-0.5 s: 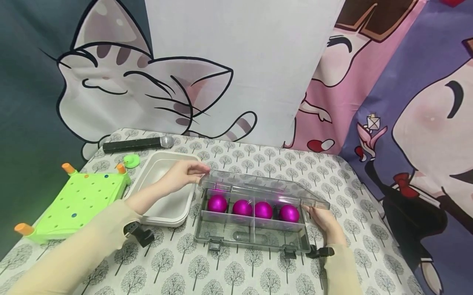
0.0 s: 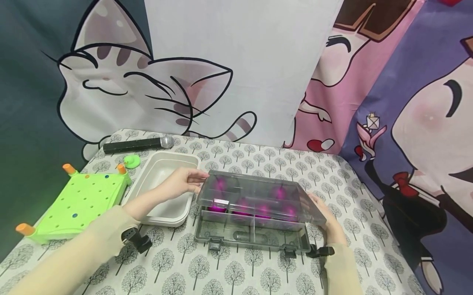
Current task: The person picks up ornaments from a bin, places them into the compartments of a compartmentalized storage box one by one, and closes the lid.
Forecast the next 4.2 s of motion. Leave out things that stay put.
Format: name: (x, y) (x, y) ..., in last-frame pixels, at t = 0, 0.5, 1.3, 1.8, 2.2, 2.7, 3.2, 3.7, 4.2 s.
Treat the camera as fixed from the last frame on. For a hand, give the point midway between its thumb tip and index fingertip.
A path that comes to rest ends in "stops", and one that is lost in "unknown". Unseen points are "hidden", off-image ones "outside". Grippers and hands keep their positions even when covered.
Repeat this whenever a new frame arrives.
left hand: (203, 184) (204, 188) (203, 192) (203, 192) (204, 193) (207, 182) (215, 180) (219, 202) (214, 226)
right hand: (300, 195) (302, 196) (300, 198) (298, 199) (298, 200) (305, 192) (278, 180) (239, 205) (225, 222)

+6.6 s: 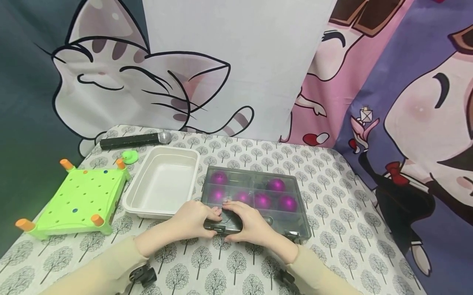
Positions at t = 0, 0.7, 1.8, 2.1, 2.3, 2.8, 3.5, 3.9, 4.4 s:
left hand: (217, 228) (217, 228) (241, 206) (262, 207) (275, 215) (288, 235) (288, 240) (289, 241) unknown

